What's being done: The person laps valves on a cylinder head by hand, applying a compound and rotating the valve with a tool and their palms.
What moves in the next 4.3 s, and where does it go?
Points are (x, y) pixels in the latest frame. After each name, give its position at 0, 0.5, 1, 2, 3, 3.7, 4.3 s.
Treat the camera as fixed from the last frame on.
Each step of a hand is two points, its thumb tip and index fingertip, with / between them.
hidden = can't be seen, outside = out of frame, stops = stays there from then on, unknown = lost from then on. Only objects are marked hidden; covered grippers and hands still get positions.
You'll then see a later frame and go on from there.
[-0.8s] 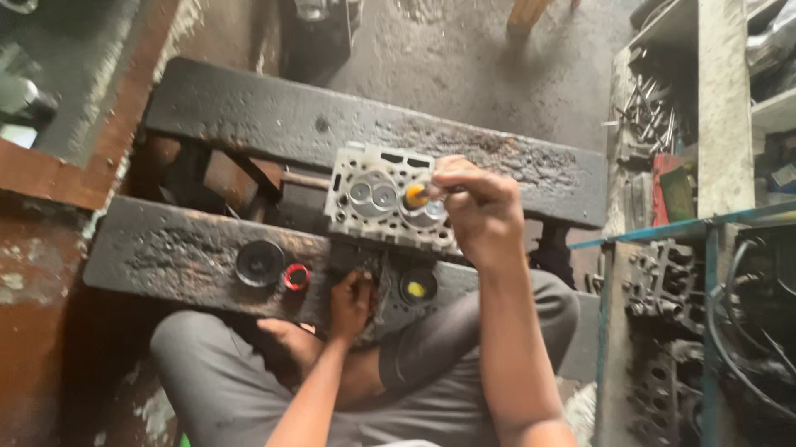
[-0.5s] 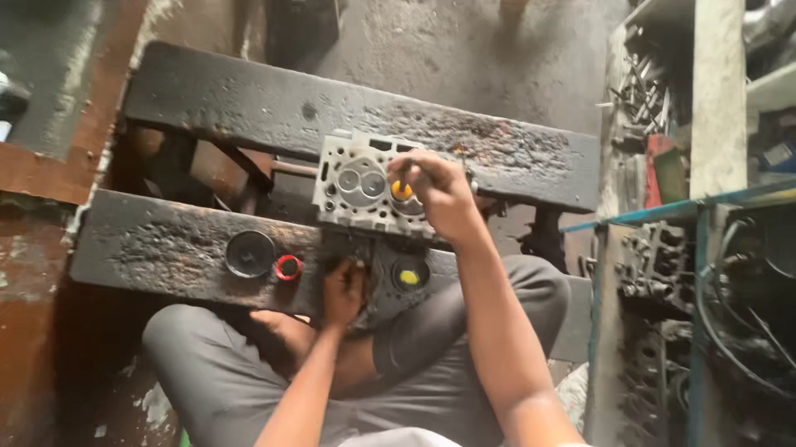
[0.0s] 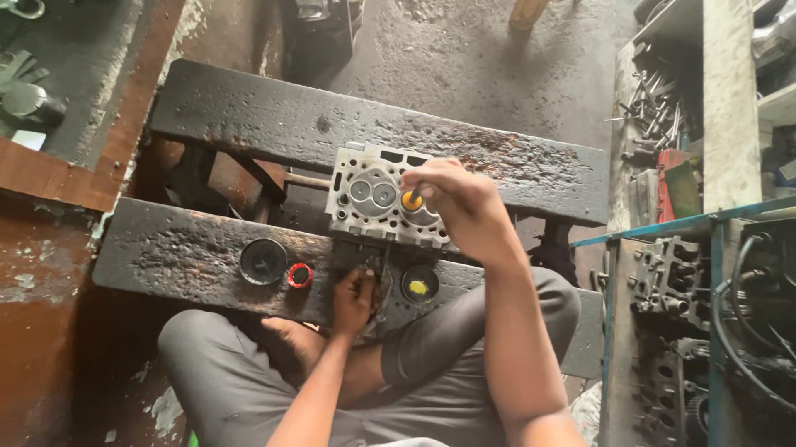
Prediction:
right hand: (422, 192)/(413, 168) (426, 183)/(420, 178) (414, 178)/(412, 177) (421, 182)/(409, 176) (404, 196)/(418, 186) (423, 184)/(413, 185) (420, 188)/(415, 177)

